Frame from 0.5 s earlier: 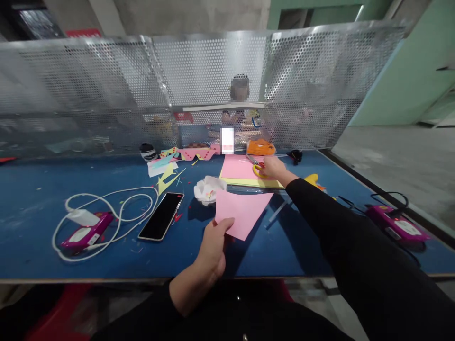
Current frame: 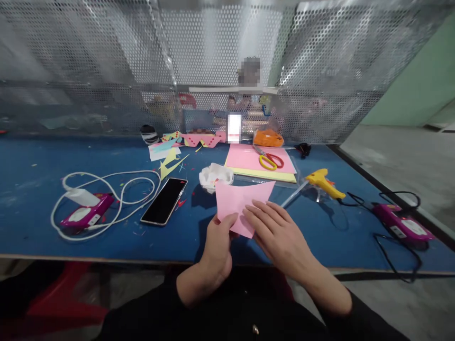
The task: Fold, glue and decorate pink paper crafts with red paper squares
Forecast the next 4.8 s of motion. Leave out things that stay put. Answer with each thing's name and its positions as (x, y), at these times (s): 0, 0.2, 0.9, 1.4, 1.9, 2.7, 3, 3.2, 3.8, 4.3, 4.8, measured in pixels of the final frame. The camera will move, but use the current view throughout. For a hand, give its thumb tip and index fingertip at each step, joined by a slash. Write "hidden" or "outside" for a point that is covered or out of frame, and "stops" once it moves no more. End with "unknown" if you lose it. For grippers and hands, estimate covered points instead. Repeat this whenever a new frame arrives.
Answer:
pink paper triangle: (240, 204) (241, 211) (234, 219) (234, 217) (234, 216) stops
left hand: (240, 212)/(238, 209) (232, 215)/(227, 207) (222, 235)/(231, 233) (217, 239)/(218, 236) (213, 236)/(213, 238) (210, 230)/(208, 236) (210, 229)/(206, 235) (210, 229)/(205, 234) (210, 229)/(206, 233) (226, 245)/(236, 231) (235, 263)/(238, 234)
right hand: (252, 229)/(243, 213) (260, 224)/(245, 217) (256, 235)/(246, 227) (256, 236)/(252, 234) (254, 232)/(252, 229) (253, 229)/(253, 225) (253, 230)/(254, 225) (253, 229)/(255, 224) (254, 230)/(255, 224) (253, 231)/(254, 224) (270, 231)/(268, 221)

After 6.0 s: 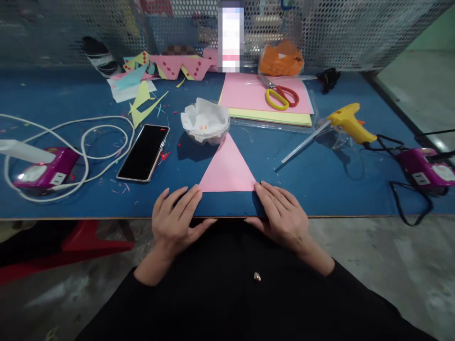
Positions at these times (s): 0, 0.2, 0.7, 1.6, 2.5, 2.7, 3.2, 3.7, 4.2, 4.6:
left hand: (214, 215)/(206, 190) (215, 215)/(205, 191) (216, 215)/(207, 193) (239, 220)/(235, 192) (238, 217)/(235, 192) (238, 217)/(234, 192) (238, 216)/(236, 191) (238, 217)/(235, 191) (235, 215)/(234, 190) (235, 216)/(233, 190)
right hand: (248, 214)/(254, 186) (247, 214)/(254, 186) (247, 214)/(252, 187) (247, 212)/(255, 189) (244, 214)/(256, 190) (246, 212)/(256, 189) (245, 212)/(255, 188) (246, 211)/(254, 189) (265, 201)/(269, 182) (305, 131)/(303, 121)

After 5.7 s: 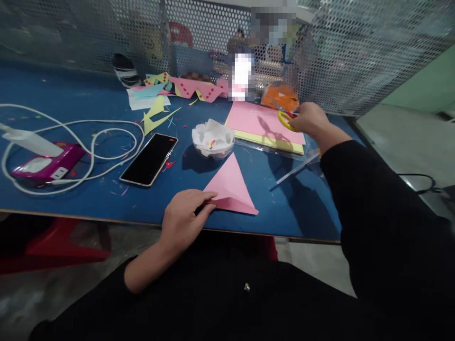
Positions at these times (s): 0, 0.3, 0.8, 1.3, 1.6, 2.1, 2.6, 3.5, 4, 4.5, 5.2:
pink paper triangle: (230, 187) (242, 178) (246, 174) (250, 163) (245, 166) (203, 142) (188, 132) (201, 143) stops
red and yellow scissors: (288, 118) (315, 110) (281, 145) (292, 140) (284, 144) (285, 140) (274, 147) (275, 158) (274, 160) (274, 152) (275, 155)
left hand: (213, 202)/(216, 194) (232, 172)/(232, 165) (248, 145)/(246, 135) (250, 145)/(244, 147) (255, 155)/(252, 149) (216, 130)/(211, 129) (195, 116)/(190, 116) (208, 131)/(203, 128) (210, 133)/(203, 133) stops
right hand: (281, 120)/(290, 118) (290, 118)/(293, 104) (265, 156)/(262, 144) (273, 146)/(272, 135) (266, 149)/(266, 138) (276, 147)/(264, 139) (290, 160)/(259, 156) (284, 167)/(261, 160) (281, 169)/(259, 164) (275, 161)/(254, 171) (271, 163)/(251, 172)

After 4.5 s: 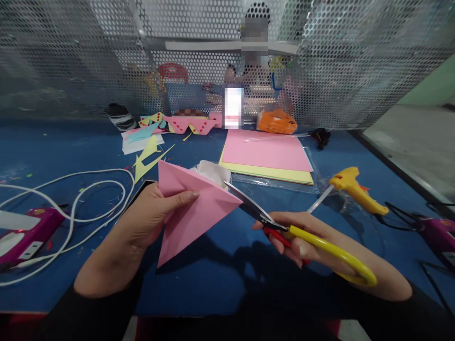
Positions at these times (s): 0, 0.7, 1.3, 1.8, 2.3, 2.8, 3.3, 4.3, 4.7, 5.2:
pink paper triangle: (191, 207) (190, 208) (188, 207) (188, 205) (184, 218) (189, 222) (189, 222) (193, 224) (198, 231) (200, 229)
red and yellow scissors: (286, 232) (286, 233) (284, 236) (282, 236) (282, 244) stops
left hand: (203, 194)/(197, 188) (202, 194)/(197, 187) (203, 194)/(198, 186) (192, 186)/(188, 183) (193, 192)/(189, 190) (199, 195)/(196, 192) (200, 197)/(197, 193) (203, 200)/(199, 197) (210, 204)/(207, 202) (210, 204)/(207, 202)
right hand: (289, 250)/(261, 237) (283, 247)/(258, 239) (280, 253)/(266, 251) (275, 255)/(265, 251) (288, 273)/(261, 253) (290, 279)/(257, 249) (278, 262)/(263, 252) (290, 283)/(258, 247) (283, 275)/(263, 255) (274, 268)/(258, 253)

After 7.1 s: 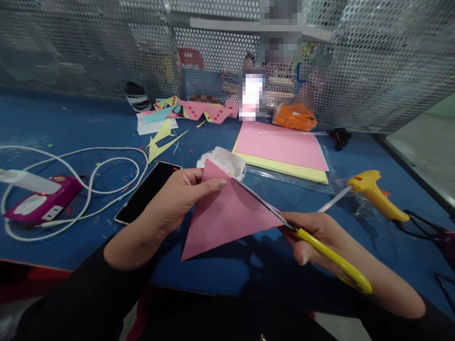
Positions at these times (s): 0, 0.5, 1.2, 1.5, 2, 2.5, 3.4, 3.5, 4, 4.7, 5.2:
pink paper triangle: (224, 214) (223, 215) (224, 225) (221, 227) (223, 225) (222, 222) (227, 225) (226, 226) (227, 226) (227, 229) (226, 231)
red and yellow scissors: (296, 231) (292, 232) (293, 236) (290, 236) (289, 236) (288, 234) (288, 236) stops
left hand: (229, 183)/(226, 185) (228, 181)/(225, 185) (231, 185)/(228, 193) (229, 187)/(227, 194) (231, 186)/(231, 190) (229, 180)/(224, 188) (231, 187)/(232, 192) (231, 188)/(232, 192) (233, 187)/(233, 189) (233, 188)/(232, 196) (233, 189)/(232, 198)
right hand: (303, 261)/(280, 244) (316, 287)/(279, 242) (305, 285)/(268, 243) (300, 280)/(262, 239) (297, 273)/(263, 240) (298, 276)/(259, 236) (315, 280)/(263, 238) (310, 280)/(263, 240) (284, 269)/(260, 238) (294, 279)/(257, 229) (296, 279)/(258, 233)

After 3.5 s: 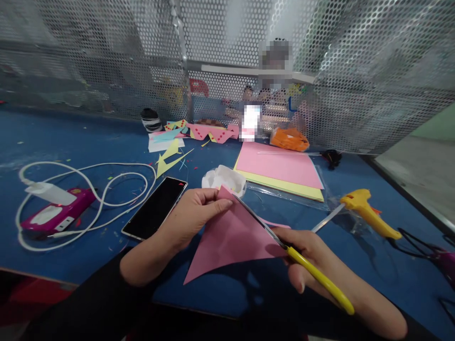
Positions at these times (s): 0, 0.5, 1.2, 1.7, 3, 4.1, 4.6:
pink paper triangle: (230, 238) (230, 238) (231, 241) (230, 242) (161, 226) (184, 256) (163, 241)
red and yellow scissors: (287, 249) (287, 249) (285, 249) (285, 250) (287, 216) (276, 218) (276, 218)
pink paper offcut strip: hidden hidden hidden hidden (234, 241) hidden (273, 204)
left hand: (235, 202)/(235, 206) (236, 201)/(236, 204) (236, 202)/(236, 210) (236, 203)/(235, 212) (192, 179)/(190, 183) (181, 200)/(188, 198) (155, 193)/(163, 190)
right hand: (305, 286)/(265, 254) (283, 278)/(261, 252) (292, 287)/(259, 243) (294, 286)/(259, 247) (280, 214)/(283, 205) (240, 237)/(240, 235) (279, 206)/(284, 213)

